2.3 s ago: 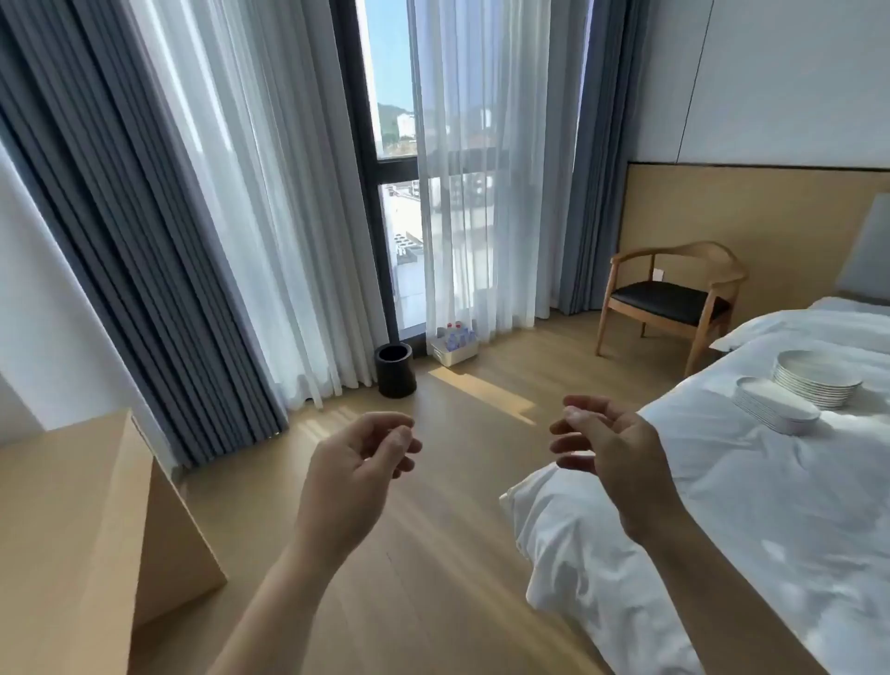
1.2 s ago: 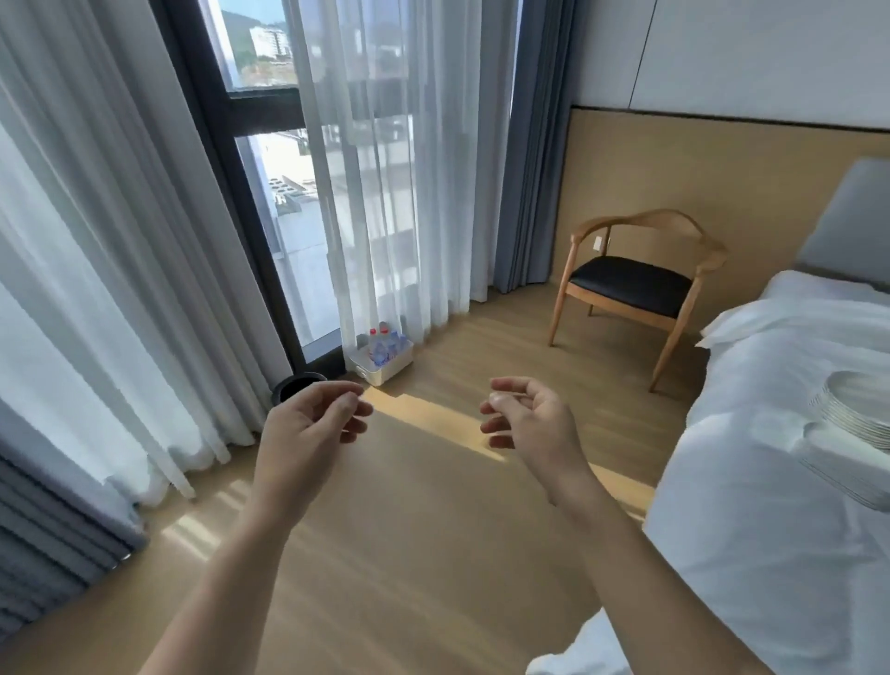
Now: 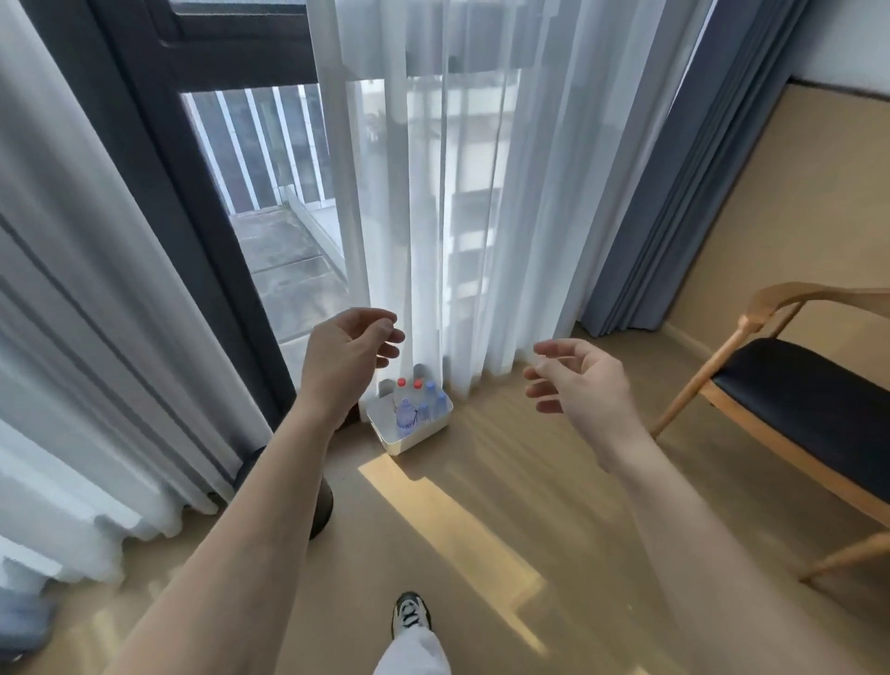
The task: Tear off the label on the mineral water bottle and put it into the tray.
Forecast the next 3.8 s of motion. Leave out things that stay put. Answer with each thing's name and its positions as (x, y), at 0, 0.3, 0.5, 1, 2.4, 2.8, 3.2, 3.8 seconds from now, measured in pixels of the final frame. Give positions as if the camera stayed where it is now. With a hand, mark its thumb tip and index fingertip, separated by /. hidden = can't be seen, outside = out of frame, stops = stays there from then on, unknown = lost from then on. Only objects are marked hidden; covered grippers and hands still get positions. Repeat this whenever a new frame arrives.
large water bottle with purple-blue cap: (405, 416) (405, 416) (405, 416) (405, 416) (405, 416) (403, 410) (405, 381) (420, 365)
blue and magenta Ganten label: hidden hidden hidden hidden (411, 415) (409, 408) (412, 380) (420, 355)
left hand: (382, 323)/(396, 320) (403, 225)/(416, 222) (398, 204)/(408, 203) (404, 217)/(406, 218) (410, 400)/(402, 390) (401, 393)/(400, 390) (401, 353)/(395, 349) (410, 361)/(410, 359)
right hand: (544, 363)/(532, 352) (517, 244)/(510, 238) (488, 217)/(482, 213) (452, 223)/(446, 226) (417, 369)/(413, 367) (417, 373)/(413, 371) (408, 398)/(399, 377) (422, 366)/(408, 365)

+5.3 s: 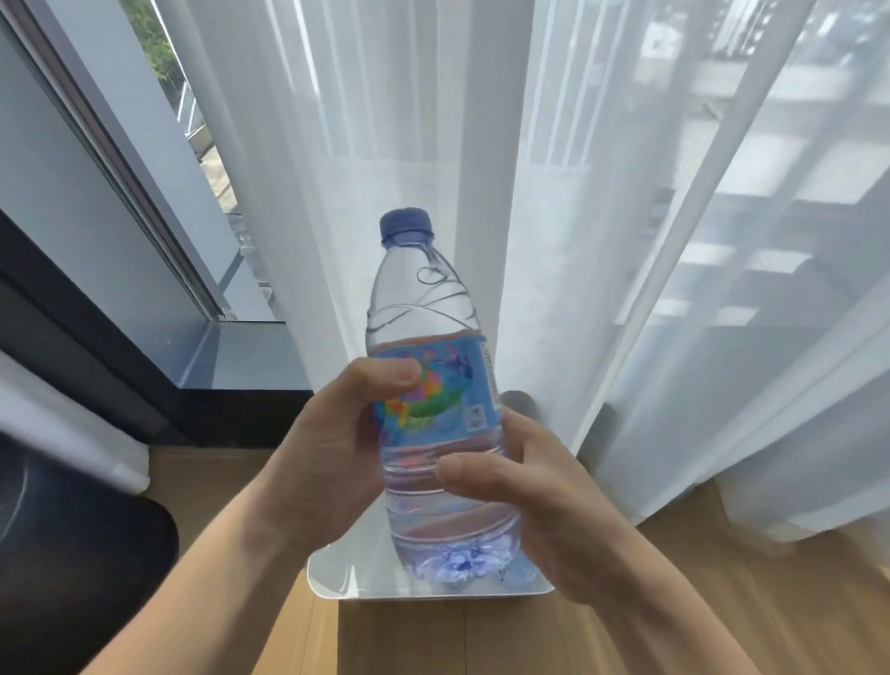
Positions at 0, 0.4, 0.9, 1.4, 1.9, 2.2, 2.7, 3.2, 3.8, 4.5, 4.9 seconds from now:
large water bottle with purple-blue cap: (435, 404) (452, 376) (455, 393) (446, 398) (416, 414) (424, 412) (443, 398) (467, 377) (462, 387) (481, 380) (489, 393)
blue and magenta Ganten label: (434, 390) (457, 370) (464, 382) (456, 390) (424, 402) (443, 396) (458, 391) (483, 379) (479, 381) (413, 382) (347, 495)
left hand: (425, 389)/(472, 361) (468, 363)/(440, 288) (466, 395)/(434, 324) (461, 393)/(435, 338) (396, 341)/(402, 348) (430, 392)/(431, 362) (473, 388)/(427, 330) (494, 380)/(458, 342) (465, 387)/(459, 370) (332, 371)/(338, 397) (288, 450)/(278, 471)
right hand: (428, 496)/(402, 424) (414, 445)/(454, 364) (431, 451)/(470, 386) (424, 462)/(460, 388) (407, 481)/(434, 395) (423, 472)/(444, 395) (411, 457)/(465, 372) (434, 447)/(515, 351) (430, 441)/(498, 360) (457, 425)/(499, 363) (475, 428)/(496, 382)

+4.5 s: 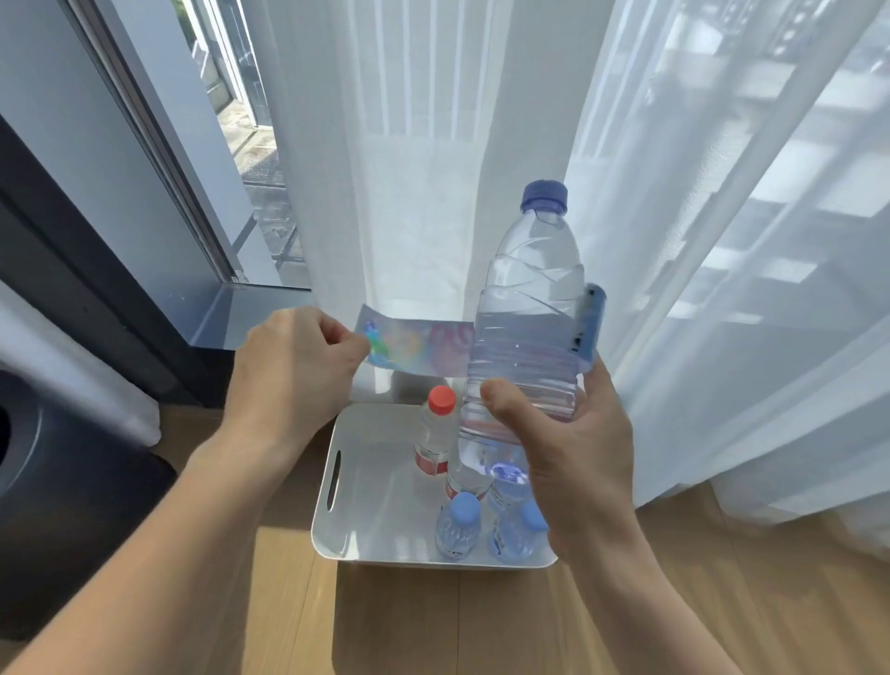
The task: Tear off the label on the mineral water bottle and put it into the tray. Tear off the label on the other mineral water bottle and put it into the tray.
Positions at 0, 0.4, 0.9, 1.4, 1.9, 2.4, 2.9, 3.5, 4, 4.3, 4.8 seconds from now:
large water bottle with purple-blue cap: (526, 334) (539, 327) (460, 358) (392, 444) (359, 517) stops
blue and magenta Ganten label: (438, 345) (358, 458) (411, 480) stops
red-capped water bottle: (437, 433) (437, 433) (437, 433) (437, 433) (437, 433) (437, 433) (412, 397) (527, 436) (570, 373) (572, 394) (508, 397)
red and white bottle label: (432, 458) (432, 458) (432, 458) (432, 458) (432, 458) (432, 458) (423, 432) (537, 458) (571, 404) (516, 386) (503, 447)
left hand: (352, 331)/(356, 359) (299, 411)/(288, 430) (354, 288)/(378, 308) (410, 422)/(369, 387) (362, 516)/(351, 481) (451, 418)/(445, 358) (419, 342)/(398, 308) (509, 269)/(461, 256) (543, 374)/(547, 393) (436, 332)/(445, 339) (508, 261)/(461, 242)
right hand: (480, 390)/(524, 333) (499, 394)/(522, 351) (435, 466)/(484, 346) (501, 425)/(516, 356) (518, 417)/(506, 386) (515, 426)/(498, 395) (492, 408)/(498, 375) (572, 342)/(469, 387) (605, 324)/(511, 360) (585, 337)/(513, 345) (471, 389)/(497, 360)

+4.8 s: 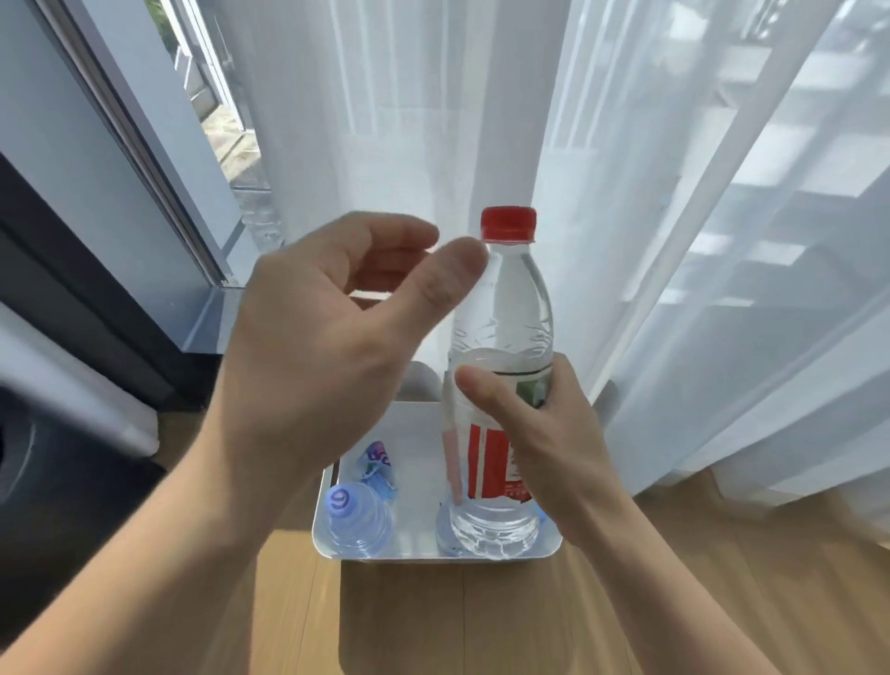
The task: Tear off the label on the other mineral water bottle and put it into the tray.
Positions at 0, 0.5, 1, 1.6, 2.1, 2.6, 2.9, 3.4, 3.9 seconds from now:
red-capped water bottle: (499, 387) (416, 383) (454, 458) (407, 409) (268, 369) (194, 341) (174, 352) (269, 353) (405, 443)
red and white bottle label: (494, 434) (421, 438) (455, 528) (430, 477) (502, 349) (389, 421) (365, 431) (406, 453) (406, 453)
left hand: (491, 249)/(446, 233) (431, 297)/(449, 299) (467, 318)/(523, 343) (417, 300)/(462, 314) (312, 294)/(280, 316) (237, 276)/(202, 300) (225, 305)/(208, 299) (325, 326)/(300, 309) (440, 443)/(413, 423)
right hand: (463, 380)/(489, 351) (520, 338)/(440, 362) (415, 391)/(386, 432) (487, 365)/(443, 401) (592, 337)/(580, 350) (415, 394)/(410, 395) (368, 426)/(362, 420) (452, 373)/(433, 350) (460, 450)/(465, 422)

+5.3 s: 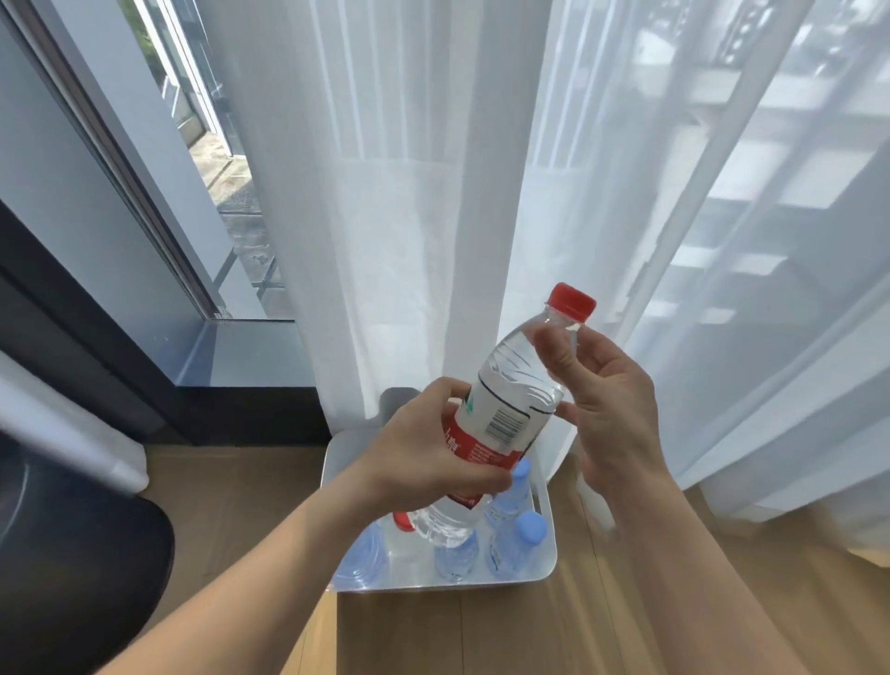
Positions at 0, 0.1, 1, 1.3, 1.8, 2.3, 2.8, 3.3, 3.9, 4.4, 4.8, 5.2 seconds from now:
red-capped water bottle: (501, 418) (503, 427) (526, 425) (522, 422) (520, 430) (466, 442) (416, 443) (341, 389) (222, 382) (156, 381) (401, 412) (459, 446)
red and white bottle label: (491, 433) (491, 444) (502, 436) (484, 422) (487, 447) (455, 484) (428, 479) (419, 446) (419, 437) (387, 483) (408, 491) (408, 491)
left hand: (511, 479)/(488, 403) (517, 485)/(501, 413) (458, 388)/(463, 403) (428, 377)/(437, 393) (463, 361)/(455, 355) (506, 430)/(484, 378) (418, 443)/(437, 388) (386, 345)/(333, 319) (275, 327)/(220, 325) (244, 337)/(188, 330) (443, 386)/(412, 362) (484, 441)/(457, 408)
right hand: (548, 332)/(532, 322) (538, 318)/(508, 331) (553, 316)/(544, 327) (570, 321)/(543, 328) (503, 345)/(513, 344) (450, 369)/(458, 354) (455, 435)/(425, 386) (498, 445)/(465, 451) (438, 450)/(438, 450) (396, 460)/(391, 437) (527, 436)/(501, 416) (572, 449)/(542, 424)

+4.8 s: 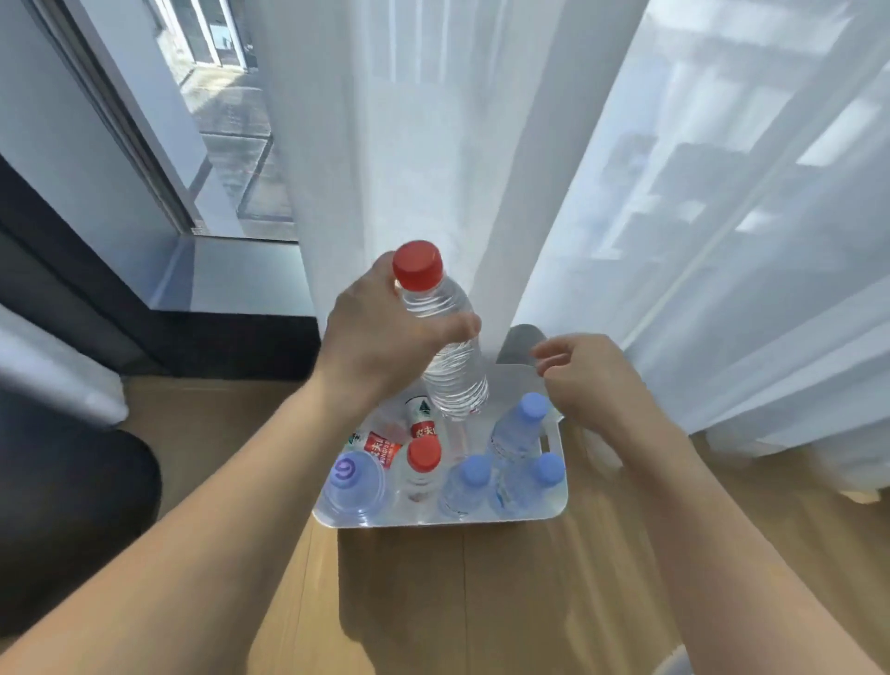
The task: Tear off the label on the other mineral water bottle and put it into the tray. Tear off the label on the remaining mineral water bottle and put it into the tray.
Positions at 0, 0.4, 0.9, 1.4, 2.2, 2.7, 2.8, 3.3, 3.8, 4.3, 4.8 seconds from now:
red-capped water bottle: (441, 337) (473, 384) (470, 393) (474, 404) (445, 407) stops
small blue-capped water bottle: (519, 429) (519, 429) (519, 429) (519, 429) (522, 434) (551, 350) (564, 328) (623, 345) (629, 363) (644, 391) (642, 358)
translucent white and blue label: hidden hidden hidden hidden hidden (522, 373) (528, 354) (581, 389) (605, 408) (620, 445) (516, 377)
left hand: (479, 312)/(440, 284) (508, 378)/(477, 342) (501, 388)/(476, 354) (509, 398)/(485, 360) (464, 388)/(452, 362) (426, 308)/(442, 297) (434, 304)/(457, 295) (573, 444)/(585, 377) (554, 361)/(576, 372) (558, 387)/(559, 403) (482, 346)/(475, 339)
right hand: (561, 373)/(528, 351) (611, 387)/(575, 360) (596, 389)/(561, 361) (604, 386)/(569, 362) (529, 423)/(523, 386) (577, 307)/(581, 295) (607, 267)/(603, 263) (701, 209)/(651, 230) (686, 224)/(649, 220) (713, 244)/(642, 219) (628, 259)/(662, 217)

